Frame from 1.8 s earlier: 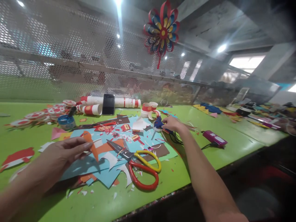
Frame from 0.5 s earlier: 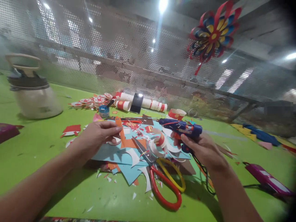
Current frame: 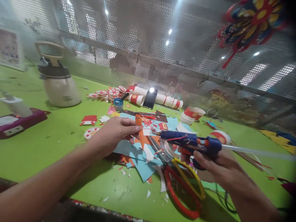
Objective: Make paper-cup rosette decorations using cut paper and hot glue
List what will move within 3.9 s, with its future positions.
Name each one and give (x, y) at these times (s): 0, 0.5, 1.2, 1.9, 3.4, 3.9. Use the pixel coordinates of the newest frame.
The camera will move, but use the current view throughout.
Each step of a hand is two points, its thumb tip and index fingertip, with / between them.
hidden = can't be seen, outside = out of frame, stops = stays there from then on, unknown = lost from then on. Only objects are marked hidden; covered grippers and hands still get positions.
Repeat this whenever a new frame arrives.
blue hot glue gun: (192, 142) (189, 144) (188, 144) (188, 146) (191, 152) (187, 142)
pointed orange paper strip with white tab: (141, 131) (143, 136) (143, 137) (143, 137) (141, 136) (144, 140)
left hand: (145, 130)/(142, 133) (146, 134)/(144, 137) (148, 135)/(145, 139) (147, 135)/(143, 140) (144, 134)/(140, 141) (149, 137)/(143, 142)
right hand: (191, 154)/(183, 157) (187, 155)/(184, 167) (187, 156)/(188, 170) (186, 156)/(186, 170) (192, 163)/(193, 178) (188, 151)/(186, 165)

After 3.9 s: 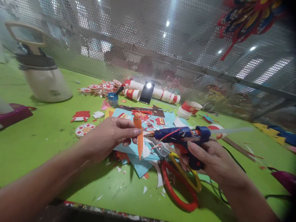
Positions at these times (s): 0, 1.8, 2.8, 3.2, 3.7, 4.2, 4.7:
blue hot glue gun: (184, 136) (187, 132) (194, 142) stops
pointed orange paper strip with white tab: (139, 136) (137, 132) (143, 143) (146, 150) (151, 147) (151, 149) (151, 151)
left hand: (144, 132)/(138, 137) (141, 130)/(137, 137) (147, 141)/(145, 144) (149, 146)/(146, 145) stops
right hand: (186, 146)/(183, 159) (195, 139)/(191, 132) (151, 143)/(152, 149) (146, 138)/(151, 142) (152, 137)/(157, 142) (149, 137)/(156, 144) (150, 138)/(155, 145)

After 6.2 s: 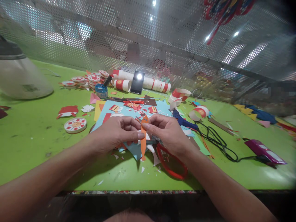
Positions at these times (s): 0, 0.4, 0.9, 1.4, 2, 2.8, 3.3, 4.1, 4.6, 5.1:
pointed orange paper strip with white tab: (144, 136) (143, 136) (143, 136) (141, 131) (139, 130) (139, 130) (138, 131) (137, 133) (143, 125) (141, 128)
left hand: (147, 137)/(140, 132) (147, 136)/(140, 132) (148, 139)/(137, 136) (144, 133)/(135, 133) (144, 130)/(137, 130) (146, 132)/(136, 131) (144, 132)/(136, 133) (145, 132)/(137, 136) (140, 125)/(139, 129) (141, 133)/(136, 132)
right hand: (142, 125)/(147, 129) (141, 125)/(147, 130) (141, 125)/(146, 130) (147, 119)/(144, 128) (139, 132)/(141, 138) (135, 138)/(139, 139) (136, 141)/(137, 141) (142, 129)/(146, 143) (147, 123)/(145, 134) (146, 124)/(147, 137)

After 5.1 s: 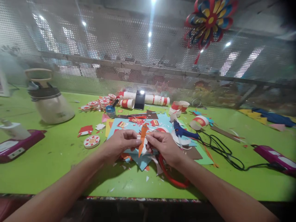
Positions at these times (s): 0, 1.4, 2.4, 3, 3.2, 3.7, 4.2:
pointed orange paper strip with white tab: (142, 139) (144, 133) (141, 136) (142, 135) (142, 135) (139, 133) (138, 136)
round patterned paper cup base: (92, 142) (92, 142) (91, 143) (110, 142) (123, 141) (135, 141) (135, 144)
left hand: (143, 144)/(139, 144) (107, 113)/(108, 118) (94, 148)/(99, 134) (115, 146)/(114, 134) (129, 147)/(125, 135) (144, 149)/(134, 133) (145, 151)/(137, 133)
right hand: (146, 136)/(148, 147) (148, 135)/(148, 140) (144, 139)/(146, 143) (145, 137)/(147, 142) (145, 137)/(147, 145) (144, 143)/(142, 148) (144, 145)/(140, 149)

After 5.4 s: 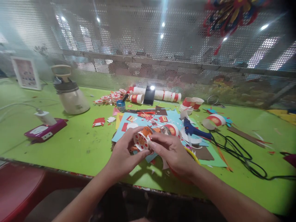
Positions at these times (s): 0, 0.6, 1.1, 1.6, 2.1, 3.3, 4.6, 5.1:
pointed orange paper strip with white tab: (146, 134) (142, 144) (139, 153) (137, 154) (132, 154) (132, 149) (84, 163) (64, 168)
round patterned paper cup base: (142, 141) (138, 147) (138, 151) (138, 151) (134, 152) (134, 155) (92, 162) (77, 169)
left hand: (149, 151)/(145, 130) (147, 156)/(141, 134) (133, 148)/(138, 136) (130, 148)/(138, 136) (127, 149)/(131, 143) (130, 160)/(135, 143) (76, 166)/(84, 152) (55, 173)/(72, 154)
right hand: (150, 144)/(146, 151) (149, 149)/(143, 148) (146, 148)/(143, 148) (139, 156)/(139, 136) (138, 147)/(138, 139) (136, 163)/(136, 170) (108, 126)/(105, 114) (97, 128)/(93, 114)

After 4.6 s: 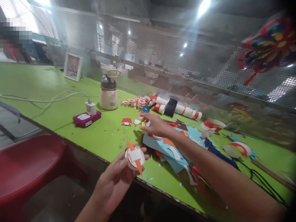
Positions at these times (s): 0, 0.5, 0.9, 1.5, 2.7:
pointed orange paper strip with white tab: (135, 157) (121, 156) (124, 156) (155, 156) (166, 145)
round patterned paper cup base: (135, 158) (121, 158) (123, 157) (154, 158) (166, 146)
red and white paper piece: (126, 122) (126, 122) (128, 116) (182, 182) (189, 155)
left hand: (128, 157)/(135, 146) (115, 158)/(125, 145) (116, 157)/(125, 146) (149, 155)/(152, 140) (162, 142)/(164, 133)
right hand: (141, 128)/(139, 116) (126, 127)/(123, 113) (127, 122)/(123, 108) (183, 195)/(178, 164) (190, 166)/(188, 141)

